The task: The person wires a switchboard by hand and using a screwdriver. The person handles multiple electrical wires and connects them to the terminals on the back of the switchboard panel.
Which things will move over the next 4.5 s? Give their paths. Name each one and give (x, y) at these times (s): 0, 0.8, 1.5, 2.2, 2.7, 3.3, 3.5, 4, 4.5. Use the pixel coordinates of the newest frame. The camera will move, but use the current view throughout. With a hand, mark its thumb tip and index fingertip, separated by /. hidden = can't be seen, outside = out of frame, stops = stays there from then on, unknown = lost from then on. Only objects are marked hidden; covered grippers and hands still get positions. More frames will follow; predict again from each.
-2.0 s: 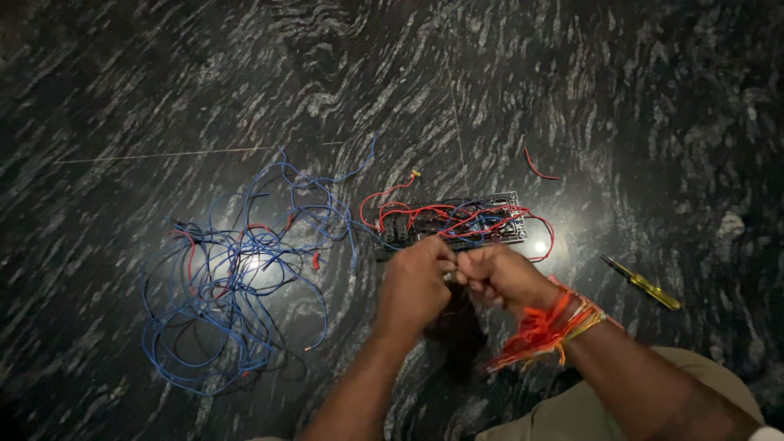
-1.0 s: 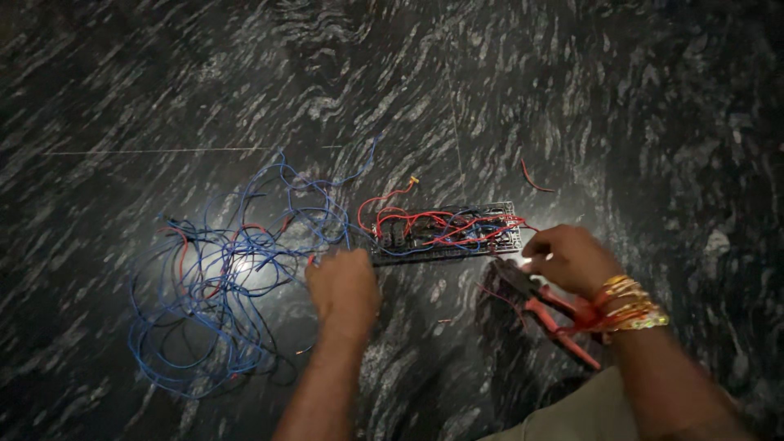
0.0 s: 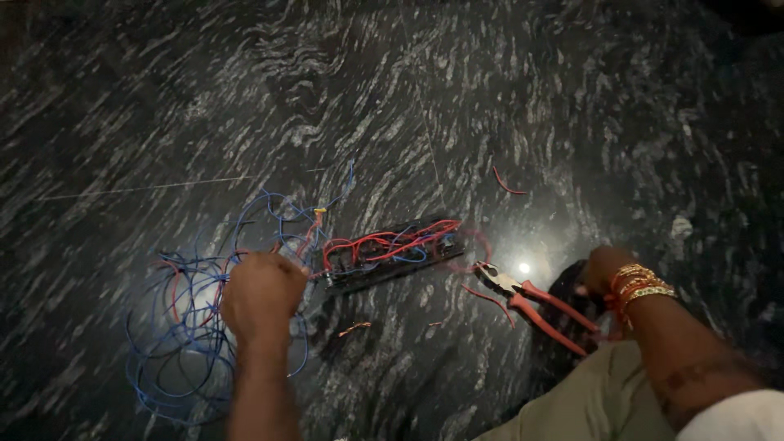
black switchboard panel: (392, 254) (387, 270) (388, 254) (372, 233) (386, 211) (353, 221) (361, 222) (377, 229) (383, 216)
yellow screwdriver: hidden hidden (482, 272) (494, 258) (502, 249) (470, 266) (468, 270) (456, 277) (455, 285)
thick blue jumper wire: hidden (404, 279) (394, 249) (401, 256) (401, 264) (380, 255) (389, 260) (397, 270) (405, 271)
left hand: (297, 265)/(282, 268) (291, 246)/(294, 268) (363, 251)/(377, 275) (385, 243)/(377, 221) (384, 260)/(368, 227) (371, 258)/(363, 207) (380, 262)/(372, 207) (383, 269)/(378, 225) (390, 271)/(382, 224)
right hand: (582, 291)/(599, 279) (447, 263)/(446, 252) (460, 226)/(451, 236) (457, 256)/(444, 253) (492, 230)/(486, 211) (453, 287)/(444, 276) (454, 292)/(444, 280) (436, 286)/(431, 289) (436, 302)/(441, 300)

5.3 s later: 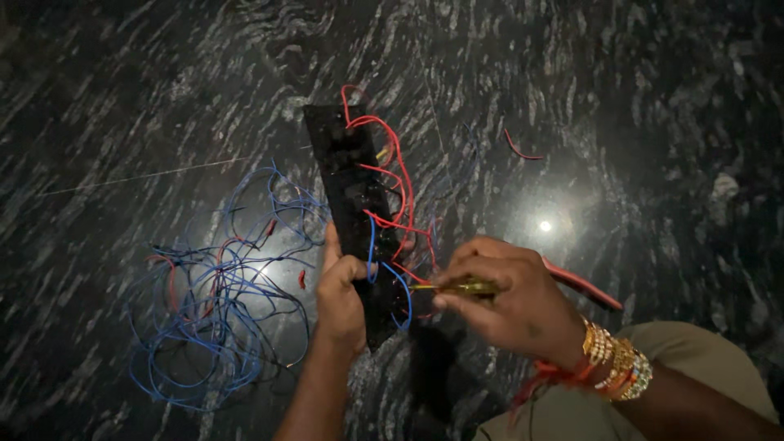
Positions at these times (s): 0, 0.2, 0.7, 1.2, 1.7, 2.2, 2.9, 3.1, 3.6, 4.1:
black switchboard panel: (358, 220) (373, 225) (370, 227) (367, 230) (364, 236) (369, 230) (375, 236) (371, 233) (376, 233) (383, 234)
yellow screwdriver: (458, 288) (461, 290) (460, 290) (457, 289) (451, 279) (457, 285) (458, 283) (461, 281) (461, 284) (458, 264)
thick blue jumper wire: (385, 265) (391, 269) (394, 271) (392, 268) (387, 267) (393, 268) (397, 273) (396, 269) (397, 271) (403, 270)
left hand: (365, 271)/(363, 207) (370, 267)/(370, 210) (373, 269)/(372, 223) (371, 268)/(368, 221) (368, 258)/(365, 231) (371, 261)/(365, 227) (376, 261)/(372, 226) (374, 260)/(370, 226) (376, 261)/(372, 229) (380, 262)/(382, 216)
right hand: (441, 300)/(441, 278) (446, 305)/(438, 290) (443, 302)/(435, 288) (447, 286)/(447, 296) (431, 291)/(431, 284) (447, 291)/(445, 297) (443, 296)/(441, 284) (447, 284)/(447, 286) (446, 299)/(439, 279) (440, 293)/(428, 268)

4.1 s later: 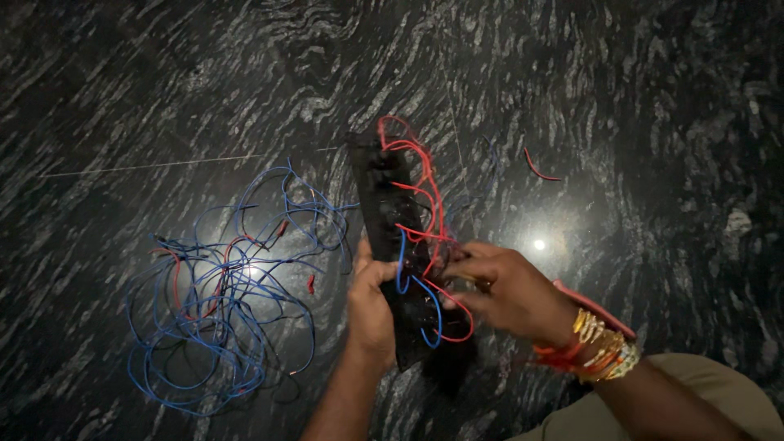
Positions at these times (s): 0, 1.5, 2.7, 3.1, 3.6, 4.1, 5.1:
black switchboard panel: (396, 241) (335, 218) (376, 244) (382, 237) (385, 245) (387, 246) (397, 242)
yellow screwdriver: (469, 276) (509, 201) (516, 191) (473, 237) (477, 239) (469, 248) (461, 258)
thin blue and black wire pair: (475, 200) (558, 232) stops
thick blue jumper wire: (414, 278) (376, 263) (401, 269) (409, 282) (413, 300) (413, 304) hidden
left hand: (392, 270)/(395, 222) (356, 224)/(382, 213) (386, 236)/(382, 221) (395, 255)/(387, 230) (404, 266)/(383, 216) (401, 257)/(393, 220) (405, 260)/(385, 211)
right hand: (449, 304)/(438, 278) (485, 200)/(491, 187) (497, 208)/(496, 181) (457, 250)/(452, 218) (461, 251)/(466, 234) (456, 258)/(455, 243) (451, 258)/(447, 266)

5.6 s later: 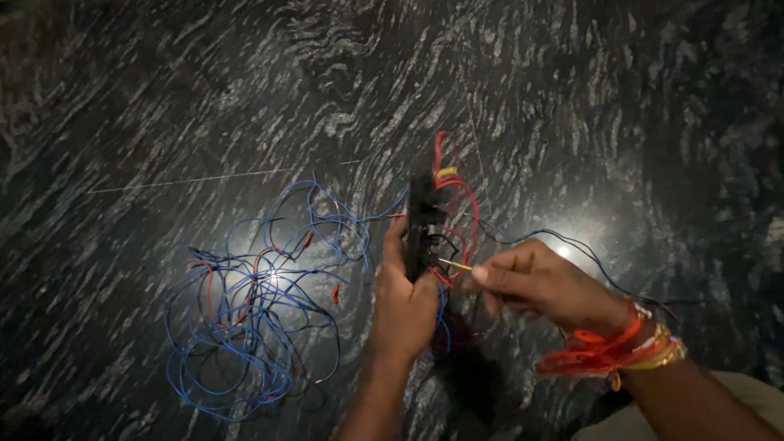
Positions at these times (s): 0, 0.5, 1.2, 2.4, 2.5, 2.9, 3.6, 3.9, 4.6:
black switchboard panel: (423, 251) (426, 254) (433, 258) (412, 264) (413, 265) (411, 264) (423, 270) (418, 271) (423, 266)
left hand: (426, 271)/(407, 218) (433, 272)/(414, 225) (429, 278)/(417, 222) (421, 273)/(411, 227) (425, 273)/(411, 225) (421, 277)/(410, 228) (436, 279)/(424, 236) (431, 282)/(422, 235) (435, 283)/(439, 249)
right hand: (477, 271)/(477, 288) (477, 280)/(480, 300) (479, 291)/(471, 270) (479, 275)/(475, 276) (479, 276)/(473, 264) (477, 270)/(473, 276) (452, 291)/(453, 278) (454, 289)/(465, 291) (459, 286)/(465, 309)

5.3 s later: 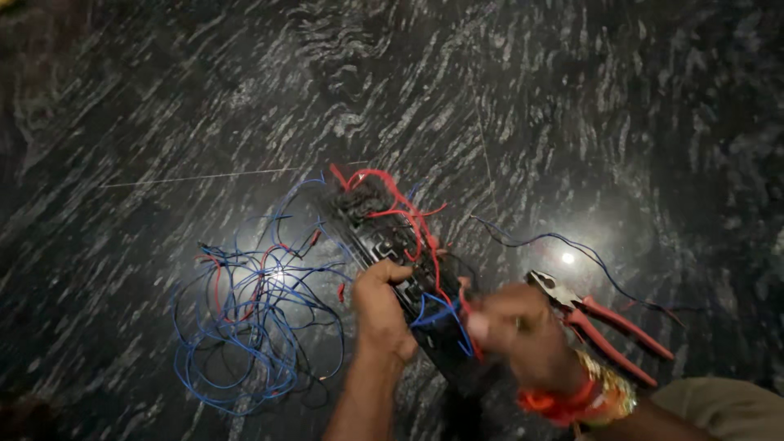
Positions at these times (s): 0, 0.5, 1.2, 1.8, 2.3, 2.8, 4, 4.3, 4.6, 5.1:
black switchboard panel: (408, 276) (438, 280) (380, 274) (390, 274) (393, 276) (389, 277) (394, 264) stops
yellow screwdriver: (557, 227) (603, 197) (610, 202) (599, 228) (583, 245) (566, 264) (482, 286) (475, 289) (471, 299) (477, 295)
long looped red wire: hidden (523, 236) (512, 229) (496, 171) stops
thin blue and black wire pair: (572, 243) (572, 243) (572, 243) (557, 236) (541, 227) (527, 206) stops
thick blue jumper wire: (439, 306) (476, 311) (422, 298) (433, 303) (436, 307) (433, 307) (438, 302) (439, 304) stops
left hand: (403, 273)/(430, 255) (435, 280)/(471, 266) (382, 266)/(379, 253) (399, 269)/(396, 256) (403, 270)/(401, 256) (401, 271)/(407, 258) (404, 267)/(407, 240) (408, 268)/(411, 242) (413, 267)/(412, 236) (411, 274)/(401, 231)
right hand: (476, 335)/(512, 349) (564, 182)/(573, 220) (611, 151)/(597, 179) (566, 253)/(590, 236) (544, 231)/(548, 230) (555, 298)/(564, 279) (471, 296)/(466, 287) (463, 295)/(461, 294) (460, 301)/(468, 315) (455, 306)/(456, 296)

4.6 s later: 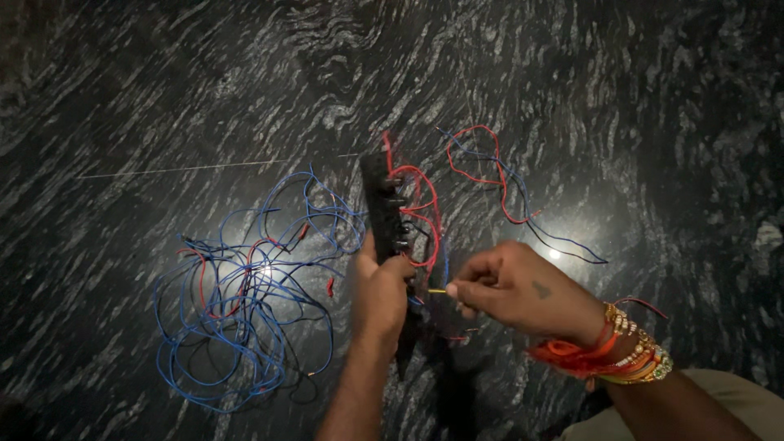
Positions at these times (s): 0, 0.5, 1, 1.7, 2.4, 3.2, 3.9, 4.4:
yellow screwdriver: (466, 292) (471, 287) (465, 291) (473, 283) (466, 287) (469, 292) (470, 283) (463, 261)
left hand: (407, 260)/(406, 229) (405, 267)/(395, 224) (403, 262)/(398, 225) (408, 270)/(407, 240) (406, 264)/(404, 238) (407, 270)/(412, 252) (412, 268)/(415, 250) (399, 261)/(409, 244)
right hand: (454, 293)/(462, 307) (449, 298)/(450, 289) (450, 301)/(462, 299) (451, 297)/(460, 290) (458, 277)/(472, 302) (463, 295)/(463, 300) (457, 306)/(455, 298) (452, 273)/(442, 276)

